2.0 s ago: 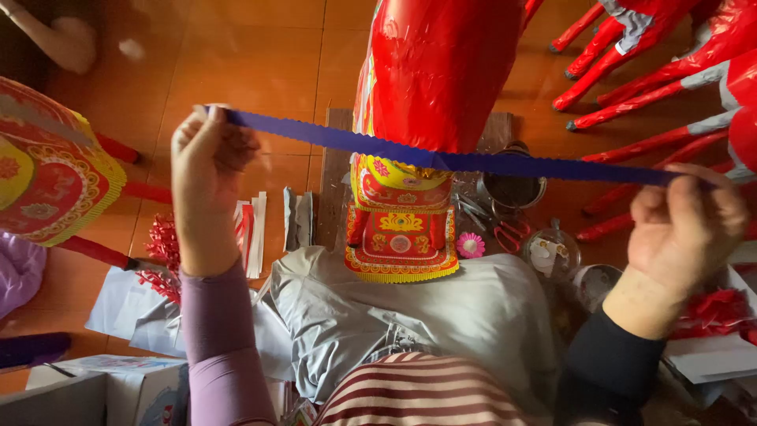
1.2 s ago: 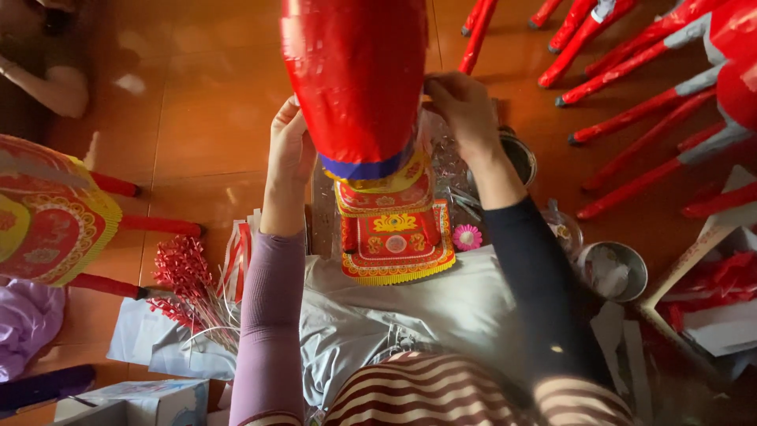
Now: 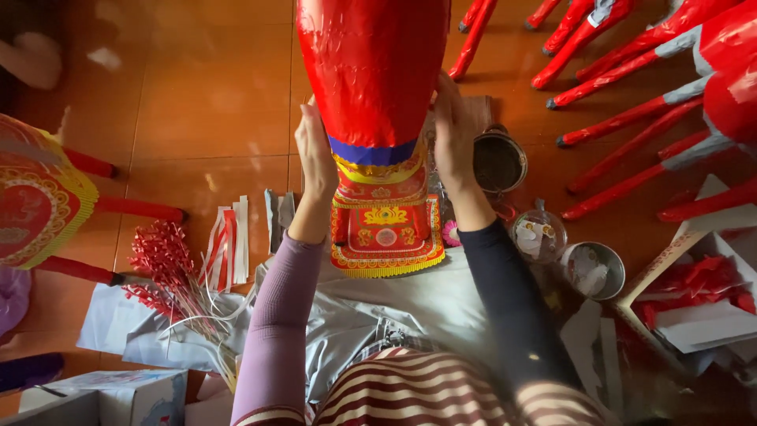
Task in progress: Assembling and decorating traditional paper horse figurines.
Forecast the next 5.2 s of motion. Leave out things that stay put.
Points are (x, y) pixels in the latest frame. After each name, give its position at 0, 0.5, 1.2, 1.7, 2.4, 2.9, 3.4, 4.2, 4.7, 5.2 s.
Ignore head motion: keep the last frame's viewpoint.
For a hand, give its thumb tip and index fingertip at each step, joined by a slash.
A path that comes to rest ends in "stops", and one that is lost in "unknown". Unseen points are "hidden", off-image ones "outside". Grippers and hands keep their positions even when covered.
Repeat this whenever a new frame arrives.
blue scalloped paper strip: (374, 155) (378, 156) (417, 142) (416, 146) (387, 150) (385, 146) (467, 139) stops
left hand: (301, 106)/(329, 83) (309, 111)/(338, 89) (317, 123)/(335, 83) (320, 128)/(332, 89) (315, 110)/(333, 80) (314, 100)/(340, 81) unknown
right hand: (442, 94)/(432, 67) (431, 119)/(423, 90) (449, 133)/(443, 105) (453, 126)/(448, 103) (443, 101)/(428, 93) (467, 119)/(456, 101) (474, 168)/(471, 148) (480, 226)/(477, 236) (478, 220)/(474, 231) (468, 218)/(464, 229)

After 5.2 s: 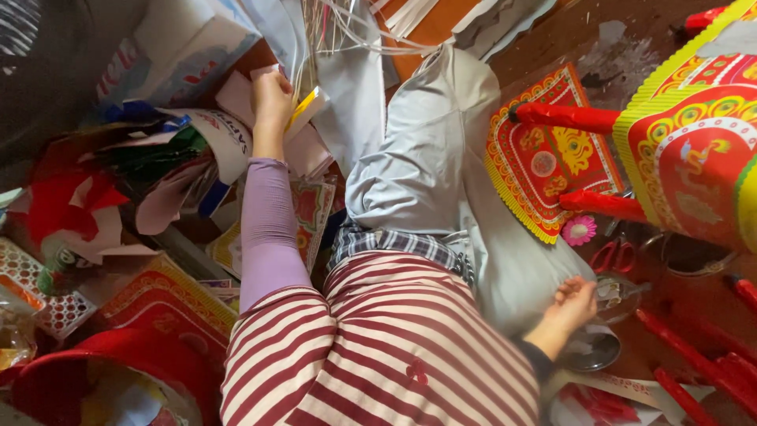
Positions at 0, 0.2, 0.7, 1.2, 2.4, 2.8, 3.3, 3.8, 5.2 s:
white paper strip tassel: hidden hidden (420, 162) (445, 187) (540, 241) (526, 238) (548, 258) hidden (687, 338)
single white paper strip: hidden hidden hidden hidden (437, 36) (462, 22) (470, 23) hidden (559, 90)
left hand: (289, 88)/(289, 88) (290, 93)/(281, 88) (419, 162)/(422, 158) (444, 183)/(450, 180) (422, 49)/(421, 46) (416, 36)/(415, 28) (410, 38)/(408, 34) (515, 69)/(522, 52) (651, 319)/(672, 315)
right hand: (598, 281)/(580, 278) (598, 278)/(580, 275) (465, 214)/(473, 203) (453, 201)/(455, 190) (559, 266)/(570, 260) (560, 263)/(577, 254) (585, 277)/(595, 273) (721, 275)/(724, 275) (716, 366)/(743, 367)

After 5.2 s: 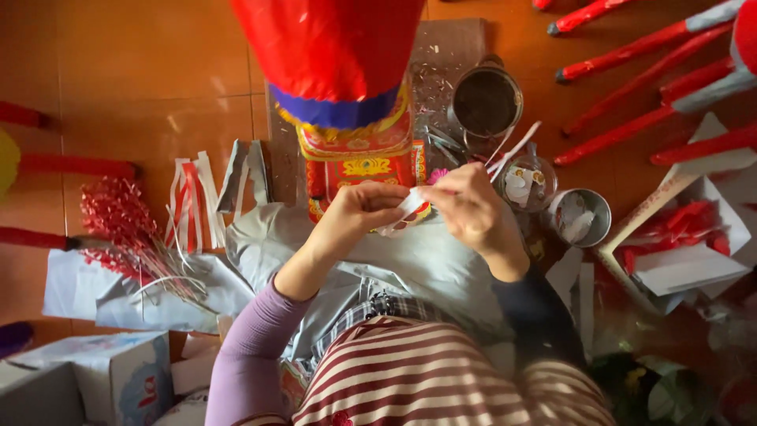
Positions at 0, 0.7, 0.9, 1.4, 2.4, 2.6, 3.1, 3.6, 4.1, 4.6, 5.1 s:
white paper strip tassel: (414, 201) (409, 201) (410, 200) (421, 186) (459, 115) (454, 125) (431, 135) (418, 143) (429, 114) (424, 130) (424, 130)
white paper strip tassel: hidden hidden hidden (384, 216) hidden hidden (351, 132) (345, 148) (392, 126) (361, 154) (361, 154)
left hand: (401, 214)/(411, 195) (395, 209)/(401, 197) (392, 208)/(400, 199) (389, 209)/(398, 200) (322, 63)/(306, 28) (329, 65)/(316, 30) (323, 90)/(317, 35) (292, 81)/(293, 41) (292, 97)/(283, 32) (246, 126)/(211, 96) (377, 297)/(382, 295)
right hand: (433, 195)/(422, 188) (418, 218)/(404, 204) (419, 217)/(404, 204) (415, 207)/(402, 196) (485, 97)/(483, 53) (479, 100)/(481, 50) (471, 69)/(473, 46) (466, 70)/(461, 46) (456, 93)/(439, 64) (488, 129)/(489, 114) (530, 218)/(528, 217)

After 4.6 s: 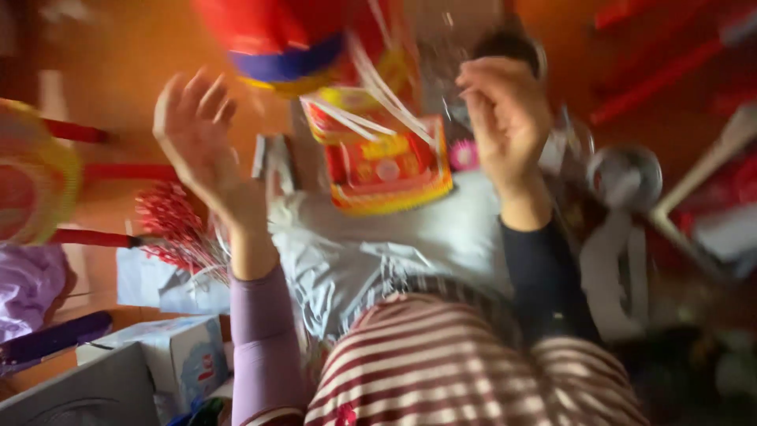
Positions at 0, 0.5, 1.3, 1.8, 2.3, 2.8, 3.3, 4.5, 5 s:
paper horse eye cutout: hidden hidden (553, 157) (568, 150) (542, 150) (390, 197) (225, 98) outside outside
paper horse eye cutout: hidden hidden (553, 157) (568, 150) (542, 150) (422, 201) (456, 188) outside outside
left hand: (227, 119)/(191, 93) (398, 278)/(403, 276) (374, 237)/(378, 235) (381, 237)/(386, 229) (392, 228)/(395, 218) (386, 200)/(388, 197) (231, 109)/(219, 101) (251, 75)/(249, 4) (264, 78)/outside
right hand: (473, 94)/(471, 77) (561, 188)/(560, 187) (558, 159)/(562, 159) (568, 151)/(578, 136) (530, 156)/(531, 151) (427, 204)/(426, 199) (466, 183)/(464, 172) outside outside

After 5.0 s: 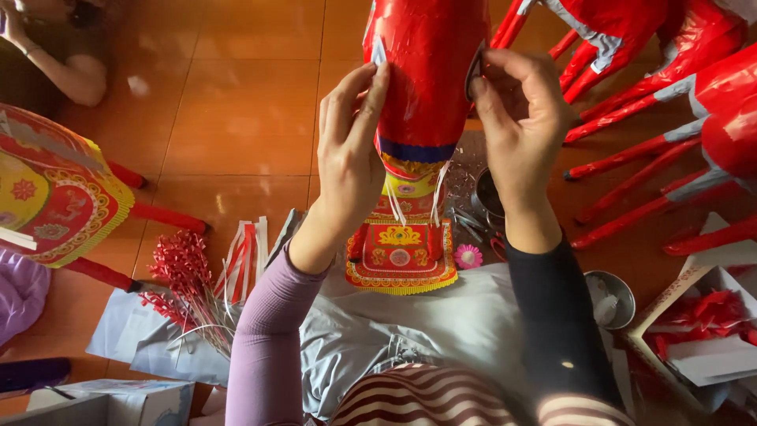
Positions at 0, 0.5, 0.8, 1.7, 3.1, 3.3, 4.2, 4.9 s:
paper horse eye cutout: (378, 53) (381, 75) (379, 71) (374, 69) hidden hidden hidden hidden
left hand: (368, 121)/(383, 65) (357, 96)/(377, 47) (343, 120)/(365, 67) (352, 116)/(368, 72) (398, 332)/(389, 337) (389, 326)/(383, 342) (417, 286)/(418, 282) (406, 290)/(406, 284)
right hand: (478, 78)/(488, 64) (483, 77)/(492, 59) (507, 85)/(503, 68) (497, 116)/(480, 81) (553, 257)/(554, 256) (551, 238)/(551, 232) (548, 242)/(549, 242) (556, 228)/(563, 224)

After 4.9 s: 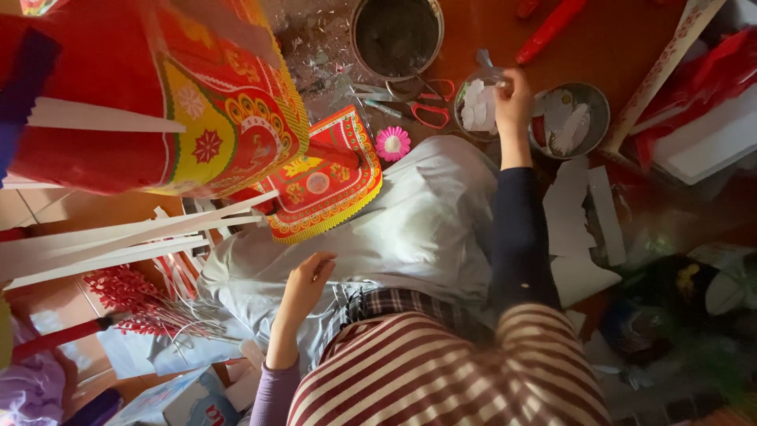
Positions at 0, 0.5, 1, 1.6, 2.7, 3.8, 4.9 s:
small gold paper ornament: (502, 85) hidden hidden (313, 249) (332, 233) hidden (322, 205)
left hand: (332, 264)/(332, 255) (334, 274)/(334, 264) (348, 261)/(346, 256) (322, 250)/(320, 243) (332, 238)/(333, 235) (352, 302)/(350, 297) (290, 261)/(287, 251)
right hand: (496, 85)/(503, 75) (474, 86)/(480, 92) (428, 143)/(430, 145) (325, 255)/(315, 244) (334, 234)/(334, 235) (387, 42)/(384, 43) (340, 198)/(329, 190)

